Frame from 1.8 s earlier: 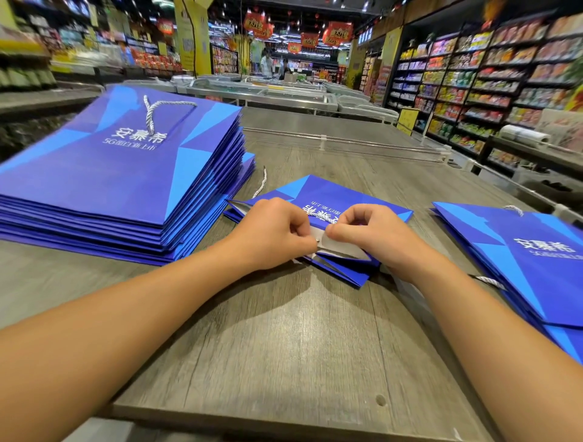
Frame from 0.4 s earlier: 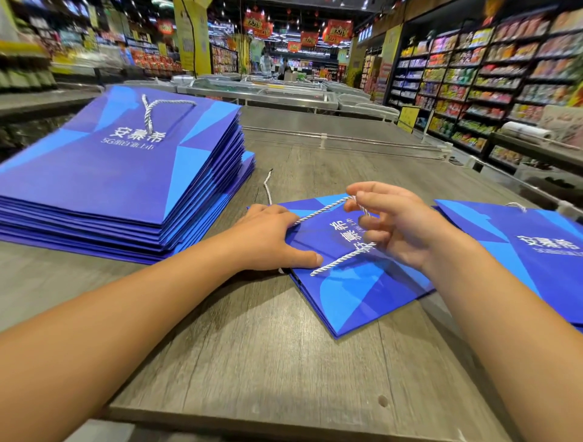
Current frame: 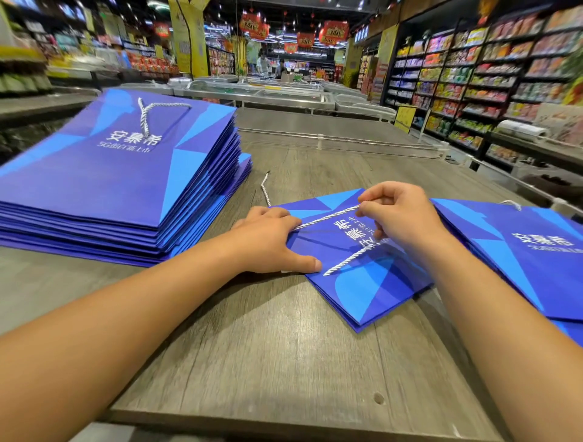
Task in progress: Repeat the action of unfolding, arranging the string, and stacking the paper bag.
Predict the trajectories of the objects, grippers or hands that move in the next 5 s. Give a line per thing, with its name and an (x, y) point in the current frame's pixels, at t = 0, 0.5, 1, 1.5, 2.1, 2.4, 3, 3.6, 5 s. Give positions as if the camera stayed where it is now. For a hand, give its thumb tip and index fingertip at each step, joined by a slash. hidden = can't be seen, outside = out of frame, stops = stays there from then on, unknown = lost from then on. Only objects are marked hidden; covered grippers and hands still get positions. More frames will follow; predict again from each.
blue paper bag with rope handles: (351, 246) (357, 249) (348, 242) (326, 214) (338, 194) (358, 154) (331, 103) (308, 198) (314, 202)
left hand: (320, 266)/(303, 220) (322, 264)/(305, 220) (313, 255)/(293, 218) (301, 235)/(282, 224) (295, 234)/(287, 211) (323, 221)/(307, 184) (277, 160)/(291, 154) (282, 212)/(262, 187) (313, 241)/(299, 243)
right hand: (364, 211)/(360, 205) (363, 219)/(368, 224) (375, 208)/(377, 218) (362, 227)/(384, 226) (393, 192)/(391, 186) (399, 179)/(401, 166) (338, 189)/(364, 144) (350, 234)/(338, 220) (347, 214)/(347, 223)

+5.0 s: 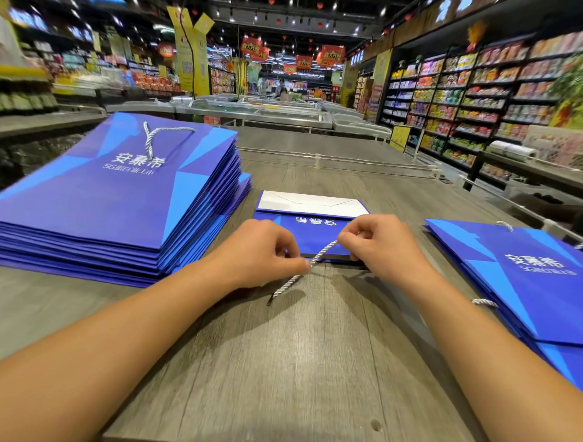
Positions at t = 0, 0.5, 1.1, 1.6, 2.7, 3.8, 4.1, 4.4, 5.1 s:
blue paper bag with rope handles: (312, 223) (317, 225) (312, 220) (309, 222) (331, 238) (336, 234) (336, 236) (345, 235) (339, 250)
left hand: (310, 263)/(297, 264) (303, 233)/(297, 240) (304, 228)/(293, 231) (288, 243)/(281, 237) (301, 262)/(304, 260) (317, 249)/(304, 242) (305, 243)/(298, 247) (309, 241)/(301, 244) (302, 260)/(291, 238)
right hand: (344, 235)/(343, 245) (346, 220)/(344, 201) (305, 249)/(309, 256) (332, 230)/(332, 234) (319, 254)/(318, 256) (322, 236)/(312, 246) (320, 236)/(317, 245) (329, 235)/(331, 243) (334, 258)/(338, 262)

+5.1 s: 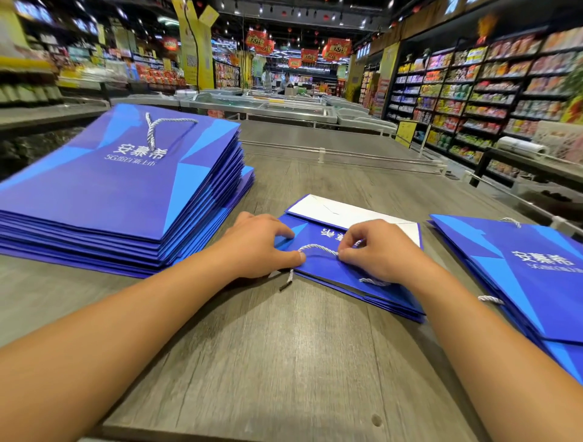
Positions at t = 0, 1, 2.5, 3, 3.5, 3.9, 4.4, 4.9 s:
blue paper bag with rope handles: (342, 244) (335, 257) (319, 226) (319, 225) (320, 225) (322, 226) (322, 227) (315, 222)
left hand: (305, 254)/(293, 232) (318, 278)/(294, 230) (313, 264)/(296, 232) (301, 261)/(277, 224) (297, 248)/(270, 230) (306, 255)/(270, 236) (285, 249)/(272, 222) (285, 247)/(264, 221)
right hand: (337, 252)/(341, 256) (352, 203)/(356, 197) (347, 238)/(350, 247) (353, 234)/(366, 229) (335, 252)/(359, 232) (322, 259)/(356, 234) (355, 266)/(363, 227) (357, 247)/(376, 227)

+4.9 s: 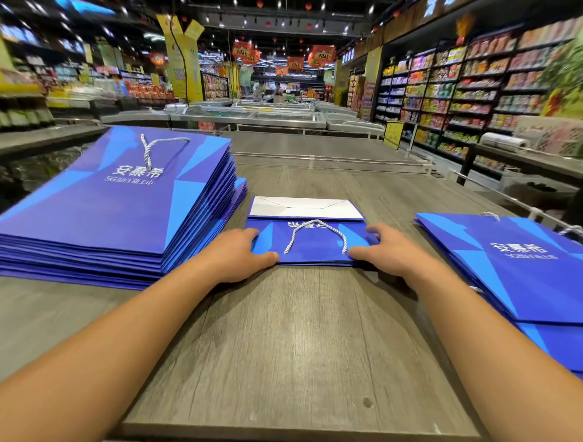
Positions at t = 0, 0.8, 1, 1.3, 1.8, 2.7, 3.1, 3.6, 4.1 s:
blue paper bag with rope handles: (306, 228) (311, 215) (309, 205) (315, 185) (311, 177) (302, 154) (206, 142) (70, 176) (62, 195)
left hand: (279, 253)/(258, 229) (273, 217)/(266, 212) (264, 195)/(256, 196) (246, 171)/(243, 179) (221, 158)/(225, 171) (232, 191)/(208, 145) (148, 161)/(123, 122) (24, 190)/(14, 152) (39, 198)/(35, 185)
right hand: (347, 249)/(364, 229) (369, 223)/(367, 219) (379, 201)/(370, 204) (425, 175)/(385, 181) (379, 199)/(369, 203) (353, 187)/(366, 182) (264, 162)/(276, 164) (125, 211)/(148, 208) (42, 276)/(86, 238)

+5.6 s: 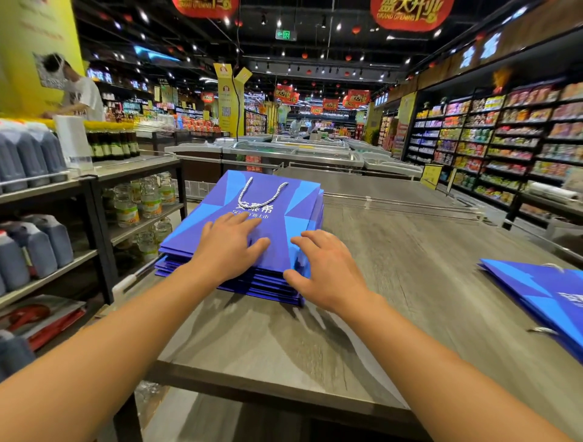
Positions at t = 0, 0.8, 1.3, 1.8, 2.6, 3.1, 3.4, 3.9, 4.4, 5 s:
blue paper bag with rope handles: (556, 296) outside outside outside (546, 255) (460, 230) (432, 244) (423, 257) stops
left hand: (266, 238)/(257, 215) (514, 321)/(488, 282) (515, 316)/(499, 271) (483, 290)/(495, 262) (416, 253)/(405, 241) (366, 247)/(348, 217) (385, 270)/(370, 240) (374, 276)/(367, 264) (390, 268)/(387, 274) (360, 252)/(358, 267)
right hand: (287, 270)/(296, 241) (560, 346)/outside outside outside outside (487, 272)/(483, 266) (463, 265)/(458, 262) (407, 280)/(407, 283) (410, 267)/(411, 268) (465, 241)/(462, 231)

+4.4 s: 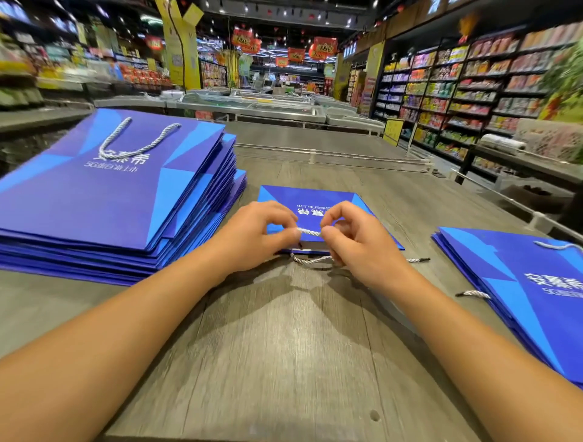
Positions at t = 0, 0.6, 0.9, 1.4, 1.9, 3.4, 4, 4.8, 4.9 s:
blue paper bag with rope handles: (314, 215) (320, 221) (320, 222) (311, 233) (309, 230) (307, 224) (307, 228) (323, 245) (330, 249)
left hand: (301, 232)/(298, 240) (270, 213)/(268, 232) (273, 216)/(272, 223) (311, 255)/(312, 243) (308, 263)/(310, 251) (316, 234)/(310, 242) (304, 241)/(302, 253) (302, 252)/(263, 255) (307, 258)/(270, 257)
right hand: (324, 229)/(324, 230) (393, 191)/(391, 179) (379, 202)/(375, 203) (347, 238)/(347, 246) (333, 247)/(324, 247) (331, 229)/(329, 248) (326, 227)/(316, 230) (320, 255)/(323, 268) (328, 242)/(329, 254)

